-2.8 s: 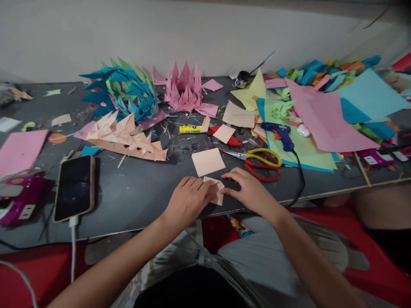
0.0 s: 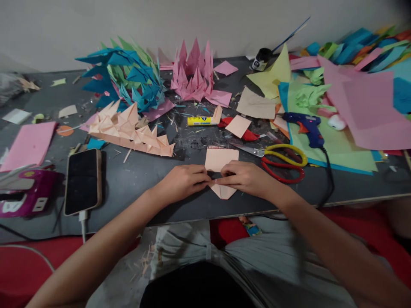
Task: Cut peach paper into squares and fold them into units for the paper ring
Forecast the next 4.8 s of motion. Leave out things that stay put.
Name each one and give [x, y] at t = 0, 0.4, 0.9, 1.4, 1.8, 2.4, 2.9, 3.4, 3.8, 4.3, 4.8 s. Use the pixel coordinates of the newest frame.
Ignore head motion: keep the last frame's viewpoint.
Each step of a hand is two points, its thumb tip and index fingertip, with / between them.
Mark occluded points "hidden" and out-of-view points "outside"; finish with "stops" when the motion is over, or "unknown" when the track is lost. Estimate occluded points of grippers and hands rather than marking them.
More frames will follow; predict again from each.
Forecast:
left hand: [208, 183]/[210, 184] [211, 184]/[209, 183] [216, 182]/[209, 181] [216, 180]/[211, 180] [215, 179]/[210, 181] [210, 181]/[211, 182] [207, 183]/[208, 183] [206, 184]/[209, 183] [207, 186]/[209, 184] [217, 190]/[215, 184] [223, 192]/[214, 188]
right hand: [222, 182]/[215, 185] [222, 183]/[215, 183] [219, 177]/[219, 180] [220, 178]/[219, 179] [219, 180]/[217, 178] [223, 180]/[216, 179] [224, 181]/[216, 181] [224, 182]/[214, 180] [235, 175]/[229, 176] [235, 175]/[230, 176] [231, 193]/[226, 187]

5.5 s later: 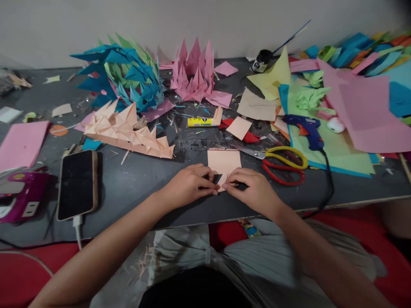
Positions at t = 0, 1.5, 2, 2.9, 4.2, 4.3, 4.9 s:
left hand: [217, 192]/[219, 191] [220, 210]/[222, 194] [212, 193]/[217, 191] [212, 184]/[208, 185] [214, 184]/[210, 179] [214, 186]/[210, 179] [215, 183]/[212, 177]
right hand: [225, 185]/[227, 189] [231, 182]/[238, 183] [230, 184]/[223, 183] [223, 184]/[218, 182] [222, 190]/[216, 183] [225, 191]/[221, 184] [228, 199]/[223, 192]

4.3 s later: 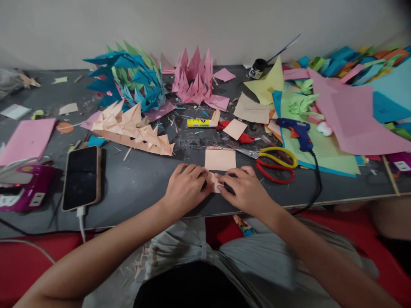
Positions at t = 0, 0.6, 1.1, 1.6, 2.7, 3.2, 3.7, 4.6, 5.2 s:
folded peach paper unit: [215, 183] [216, 181] [219, 174] [226, 184] [221, 186] [222, 186] [227, 185] [225, 180] [223, 178]
left hand: [210, 181]/[207, 176] [211, 179]/[209, 174] [214, 175]/[211, 177] [224, 174]/[221, 177] [213, 183]/[214, 186] [211, 192]/[213, 185] [218, 193]/[212, 186] [221, 186]/[217, 184] [222, 184]/[222, 185]
right hand: [220, 187]/[217, 180] [223, 194]/[219, 188] [233, 190]/[234, 169] [224, 176]/[219, 176] [227, 183]/[219, 183] [227, 184]/[217, 180] [228, 193]/[223, 178] [228, 190]/[227, 187] [226, 176]/[229, 180]

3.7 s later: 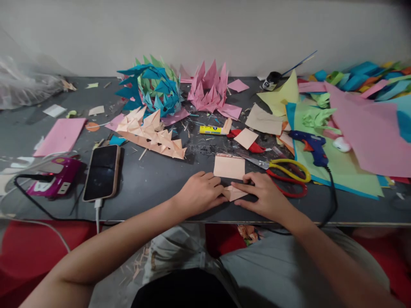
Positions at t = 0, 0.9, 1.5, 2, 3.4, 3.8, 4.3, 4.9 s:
folded peach paper unit: [234, 192] [232, 189] [230, 186] [230, 187] [233, 179] [218, 151] [219, 145] [219, 145]
left hand: [226, 199]/[219, 192] [229, 192]/[225, 190] [230, 191]/[229, 191] [228, 193]/[228, 191] [228, 190]/[232, 188] [214, 152]/[217, 147] [223, 172]/[223, 173] [230, 187]/[228, 183]
right hand: [235, 201]/[231, 185] [236, 198]/[235, 194] [235, 183]/[237, 188] [233, 181]/[235, 186] [239, 174]/[234, 170] [234, 176]/[226, 176] [238, 172]/[234, 172] [238, 182]/[238, 189]

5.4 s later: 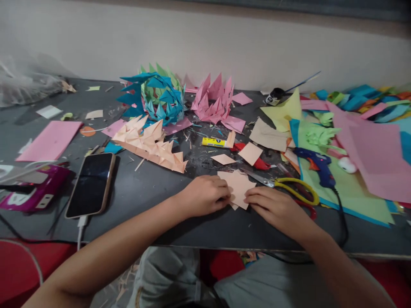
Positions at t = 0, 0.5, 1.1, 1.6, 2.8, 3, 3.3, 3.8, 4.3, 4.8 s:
peach paper square: [237, 189] [239, 188] [240, 192] [245, 184] [243, 185] [241, 188] [237, 189] [237, 188] [237, 191] [236, 192]
left hand: [230, 201]/[227, 200] [232, 188]/[233, 174] [233, 182]/[233, 181] [240, 191]/[235, 174] [236, 185]/[226, 191] [233, 190]/[222, 196] [224, 195]/[218, 200] [224, 199]/[231, 197] [223, 206]/[231, 198] [224, 208]/[230, 192]
right hand: [254, 200]/[244, 204] [244, 205]/[239, 206] [251, 201]/[248, 196] [255, 191]/[265, 188] [252, 188]/[252, 187] [248, 191]/[249, 193] [243, 196]/[245, 199] [243, 199]/[236, 199] [246, 214]/[240, 208] [255, 207]/[261, 223]

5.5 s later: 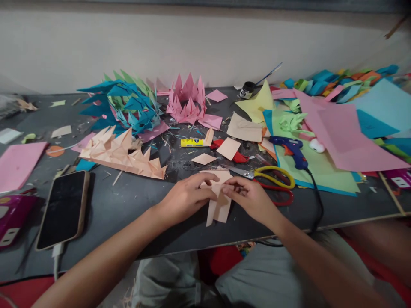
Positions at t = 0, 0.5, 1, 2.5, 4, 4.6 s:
left hand: [208, 192]/[215, 200] [216, 189]/[213, 184] [206, 188]/[202, 188] [211, 197]/[214, 196] [214, 200]/[219, 192] [215, 212]/[214, 199]
right hand: [223, 189]/[223, 187] [222, 186]/[233, 194] [226, 187]/[228, 190] [225, 197]/[219, 195] [224, 198]/[221, 198] [222, 198]/[219, 191]

